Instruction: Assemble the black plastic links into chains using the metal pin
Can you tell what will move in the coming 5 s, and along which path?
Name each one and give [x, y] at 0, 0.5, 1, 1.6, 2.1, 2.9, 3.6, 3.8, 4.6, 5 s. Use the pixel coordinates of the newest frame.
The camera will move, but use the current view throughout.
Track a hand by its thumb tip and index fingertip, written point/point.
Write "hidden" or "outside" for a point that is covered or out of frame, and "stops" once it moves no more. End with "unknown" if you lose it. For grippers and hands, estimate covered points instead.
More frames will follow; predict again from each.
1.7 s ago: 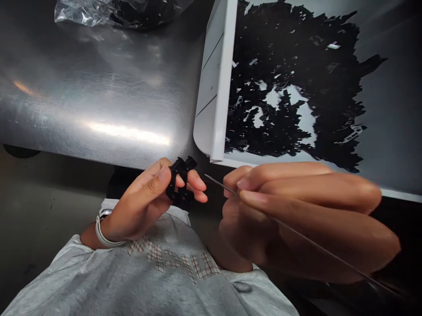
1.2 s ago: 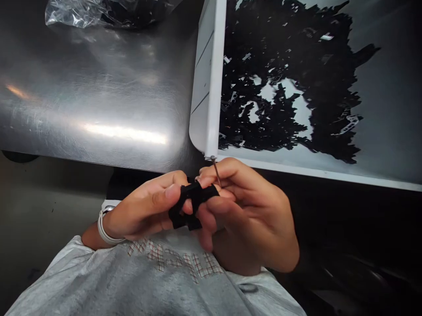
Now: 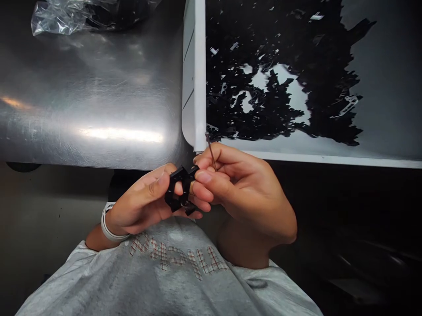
thin metal pin: [213, 158] [215, 159] [214, 158] [220, 155] [225, 156] [225, 157] [227, 155] [225, 155] stops
black plastic link assembly: [181, 189] [186, 189] [189, 186] [195, 183] [197, 180] [198, 180] [199, 181] [200, 181] [197, 181] [194, 183]
left hand: [167, 171]/[176, 193] [174, 175]/[180, 197] [176, 175]/[184, 194] [184, 174]/[186, 191] [187, 173]/[188, 189] [186, 172]/[188, 189] [189, 173]/[192, 189] [187, 173]/[193, 191] [187, 170]/[193, 188] [185, 168]/[191, 188]
right hand: [191, 174]/[201, 178] [194, 181]/[202, 178] [195, 175]/[198, 174] [202, 171]/[207, 174] [204, 167]/[210, 172] [206, 167]/[212, 172] [205, 172]/[213, 172] [206, 167]/[210, 172] [207, 170]/[210, 172] [206, 159]/[208, 171]

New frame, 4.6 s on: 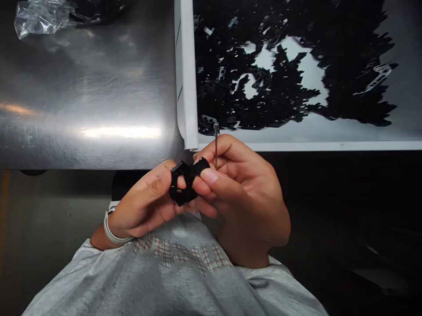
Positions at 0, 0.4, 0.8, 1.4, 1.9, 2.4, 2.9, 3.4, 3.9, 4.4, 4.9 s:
thin metal pin: [216, 152] [214, 151] [212, 153] [206, 170] [196, 158] [201, 160] [217, 171] [221, 175] [225, 166] [234, 160] [234, 157]
black plastic link assembly: [187, 181] [185, 183] [181, 178] [157, 165] [157, 162] [158, 163] [166, 172] [170, 173] [165, 159] [177, 171] [176, 179]
left hand: [177, 170]/[184, 189] [174, 168]/[183, 189] [172, 159]/[182, 180] [146, 146]/[156, 170] [146, 148]/[157, 169] [149, 146]/[158, 166] [151, 159]/[167, 182] [152, 164]/[167, 187] [155, 166]/[167, 169] [170, 189]/[178, 182] [175, 207]/[165, 158]
right hand: [196, 169]/[203, 170] [193, 157]/[202, 169] [183, 153]/[200, 168] [168, 173]/[200, 202] [152, 176]/[191, 189] [163, 170]/[193, 191] [165, 185]/[205, 208] [165, 181]/[204, 202] [176, 172]/[211, 194] [173, 172]/[209, 193] [184, 171]/[212, 191]

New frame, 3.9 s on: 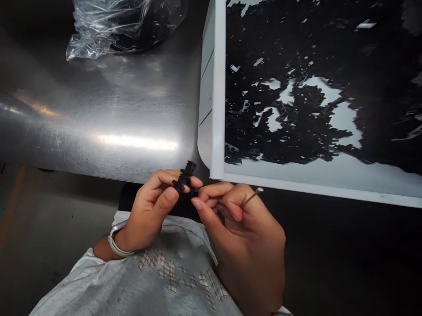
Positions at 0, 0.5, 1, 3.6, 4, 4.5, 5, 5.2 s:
thin metal pin: [248, 200] [259, 196] [260, 193] hidden hidden outside outside outside
black plastic link assembly: [185, 182] [196, 196] [195, 205] hidden hidden hidden hidden hidden
curved black plastic link: hidden hidden hidden hidden hidden [321, 63] [308, 108] [308, 111]
left hand: [176, 188]/[187, 193] [187, 213]/[196, 207] [191, 233]/[189, 184] [249, 123]/[254, 119] [265, 95]/[275, 114] [347, 52]/[343, 62] [299, 99]/[335, 91] [297, 95]/[331, 87]
right hand: [194, 196]/[231, 227] [191, 196]/[229, 225] [205, 198]/[232, 224] [274, 203]/[242, 218] [281, 204]/[251, 221] [354, 174]/[334, 212] [309, 111]/[347, 131] [299, 115]/[344, 141]

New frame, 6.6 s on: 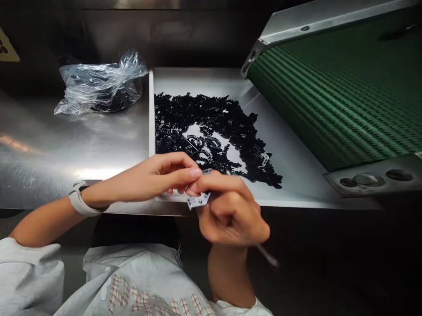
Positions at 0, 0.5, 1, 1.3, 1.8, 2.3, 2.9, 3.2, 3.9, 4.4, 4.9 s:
thin metal pin: [260, 248] [263, 179] [263, 175] [275, 188] [228, 194] [209, 205] [191, 209] [213, 242] [199, 229] [193, 198] hidden
curved black plastic link: [199, 198] [233, 173] [228, 171] [232, 181] [190, 197] [173, 203] [163, 207] [184, 215] [170, 214] [153, 223] [152, 217]
curved black plastic link: hidden hidden hidden [198, 187] [171, 205] [152, 225] [138, 202] [128, 201] [140, 209] [140, 237] [136, 218]
left hand: [206, 172]/[196, 180] [192, 180]/[188, 185] [185, 184]/[177, 186] [199, 197]/[190, 192] [170, 224]/[165, 218] [154, 230]/[143, 227] [136, 200]/[146, 212] [129, 190]/[136, 212] [141, 205]/[138, 230] [139, 226]/[140, 260] [130, 202]/[140, 223]
right hand: [196, 184]/[213, 215] [223, 172]/[248, 198] [216, 169]/[250, 200] [223, 178]/[249, 212] [168, 202]/[215, 229] [152, 204]/[196, 238] [143, 206]/[186, 239] [177, 215]/[190, 254] [163, 216]/[179, 246] [153, 215]/[190, 230] [166, 223]/[188, 267]

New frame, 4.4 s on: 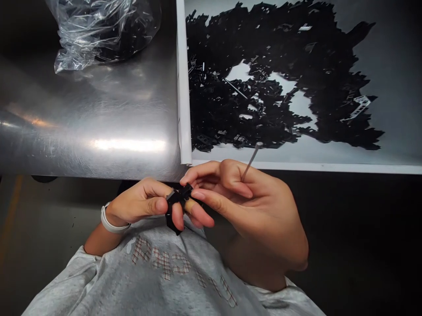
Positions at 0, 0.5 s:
curved black plastic link: [171, 209] [166, 190]
left hand: [171, 199]/[171, 231] [158, 171]/[172, 195]
right hand: [187, 186]/[240, 204] [202, 194]/[233, 243]

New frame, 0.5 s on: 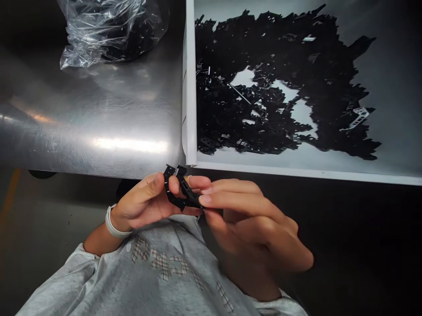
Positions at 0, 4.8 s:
left hand: [163, 170]/[175, 195] [174, 174]/[184, 205]

